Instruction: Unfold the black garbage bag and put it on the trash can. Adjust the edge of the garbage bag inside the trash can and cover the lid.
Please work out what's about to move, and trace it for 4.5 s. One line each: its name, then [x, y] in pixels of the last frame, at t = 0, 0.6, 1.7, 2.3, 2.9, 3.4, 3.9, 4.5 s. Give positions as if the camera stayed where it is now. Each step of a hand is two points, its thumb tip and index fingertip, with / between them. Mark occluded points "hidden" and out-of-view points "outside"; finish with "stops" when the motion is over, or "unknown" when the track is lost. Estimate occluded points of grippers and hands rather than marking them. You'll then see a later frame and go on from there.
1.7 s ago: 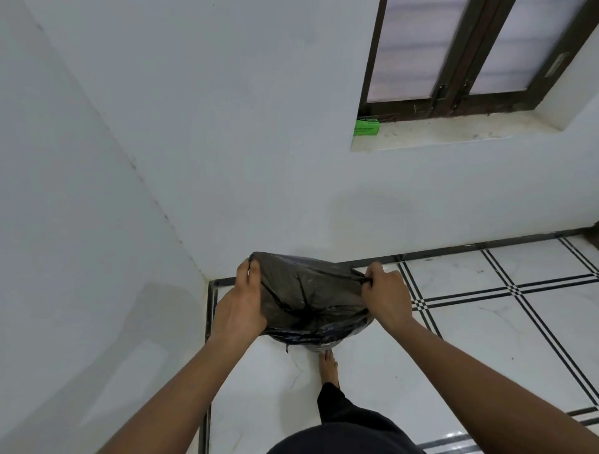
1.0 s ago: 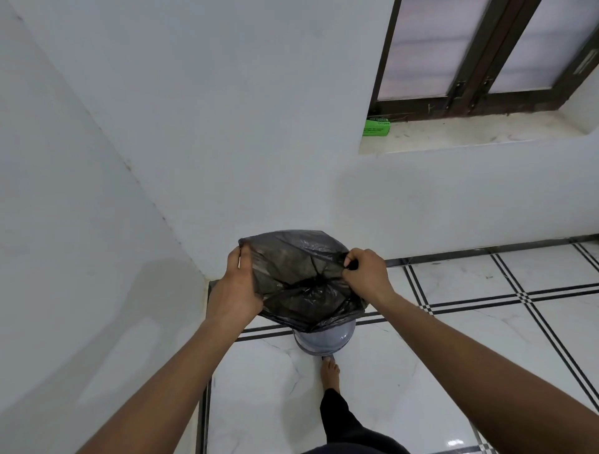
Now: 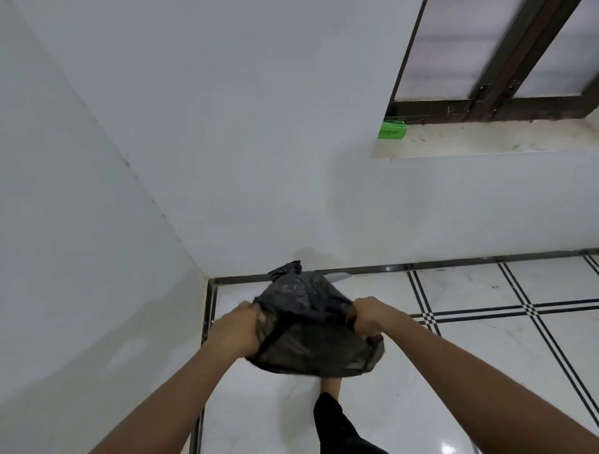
black garbage bag: [314, 325] [304, 342] [312, 317] [322, 316] [323, 320] [323, 316] [317, 314] [321, 311]
left hand: [254, 335]/[256, 313] [257, 345]/[262, 332] [284, 336]/[278, 309] [310, 325]/[306, 311] [307, 315]/[303, 307] [295, 309]/[300, 298] [291, 302]/[295, 298] [289, 323]/[293, 317]
right hand: [362, 332]/[353, 322] [346, 322]/[349, 326] [330, 316]/[327, 309] [332, 309]/[333, 309] [336, 319]/[334, 316] [347, 303]/[339, 295] [338, 293]/[329, 295] [352, 308]/[351, 305]

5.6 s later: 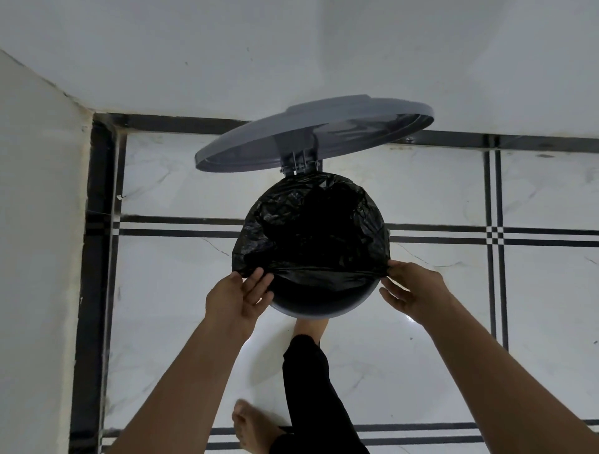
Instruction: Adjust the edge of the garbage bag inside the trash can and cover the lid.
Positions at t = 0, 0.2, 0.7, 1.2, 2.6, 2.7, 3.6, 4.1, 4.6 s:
black garbage bag: [312, 231] [311, 227] [314, 234] [313, 242] [322, 247] [316, 241] stops
left hand: [240, 283]/[249, 273] [248, 274]/[260, 262] [281, 287]/[283, 287] [267, 292]/[281, 284] [269, 276]/[290, 263] [265, 270]/[286, 257] [257, 264]/[267, 264] [253, 258]/[260, 258] [243, 256]/[263, 258]
right hand: [388, 273]/[383, 265] [382, 266]/[384, 265] [361, 255]/[350, 251] [363, 277]/[355, 276] [379, 285]/[372, 287] [376, 279]/[368, 277] [392, 261]/[385, 258] [387, 249]/[381, 240] [396, 234]/[376, 244]

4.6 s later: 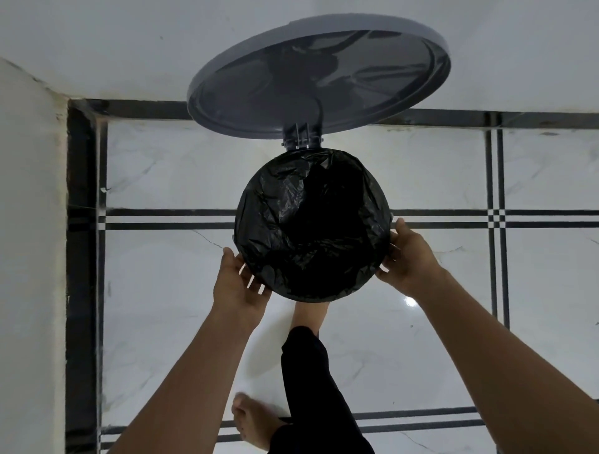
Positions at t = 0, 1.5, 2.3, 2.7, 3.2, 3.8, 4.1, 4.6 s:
left hand: [233, 247]/[255, 248] [238, 240]/[249, 235] [252, 185]/[254, 183] [261, 175]/[261, 175] [251, 176]/[258, 181] [226, 230]/[227, 242] [245, 262]/[251, 257] [237, 256]/[250, 259]
right hand: [396, 219]/[374, 230] [302, 232]/[308, 224] [329, 173]/[321, 165] [329, 142]/[326, 146] [331, 143]/[328, 152] [376, 180]/[378, 162] [367, 198]/[381, 182] [387, 241]/[384, 237]

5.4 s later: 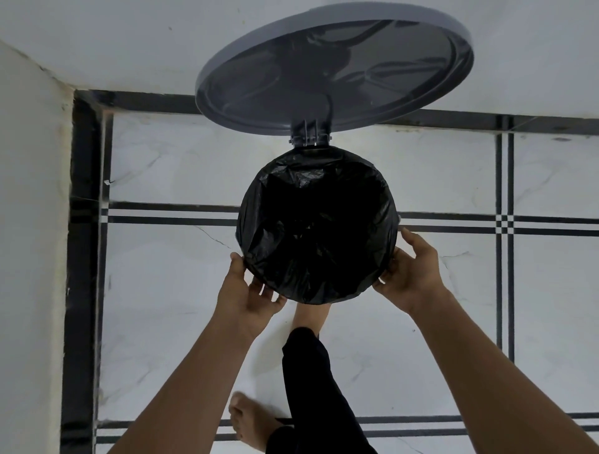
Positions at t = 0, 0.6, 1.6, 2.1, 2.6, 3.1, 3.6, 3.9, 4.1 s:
black garbage bag: [317, 225] [318, 224] [319, 224] [320, 226] [320, 222] [327, 224] [328, 223] [327, 224] [333, 225]
left hand: [240, 251]/[261, 250] [246, 265]/[273, 268] [231, 218]/[242, 229] [262, 172]/[268, 180] [228, 222]/[234, 226] [233, 231]/[239, 230] [242, 231]/[242, 231] [244, 237]/[239, 229] [241, 239]/[239, 229]
right hand: [397, 232]/[375, 243] [394, 257]/[368, 261] [412, 209]/[403, 221] [359, 159]/[358, 173] [304, 226]/[303, 229] [306, 235]/[311, 232] [300, 234]/[305, 232] [303, 235]/[311, 231] [302, 237]/[308, 235]

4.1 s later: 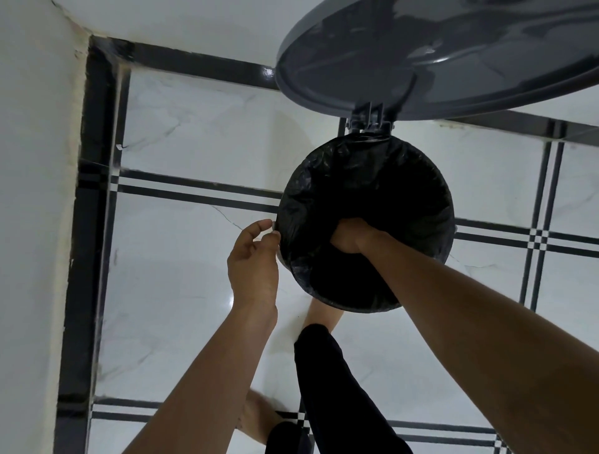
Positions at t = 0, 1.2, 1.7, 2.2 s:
black garbage bag: [365, 223] [359, 235] stops
grey trash can lid: [440, 53] [440, 53] [473, 73] [384, 175]
left hand: [277, 233]/[275, 221] [343, 177]/[302, 114] [525, 13]/outside [345, 261]/[375, 210]
right hand: [332, 232]/[336, 231] [379, 201]/[372, 209] outside [427, 283]/[461, 191]

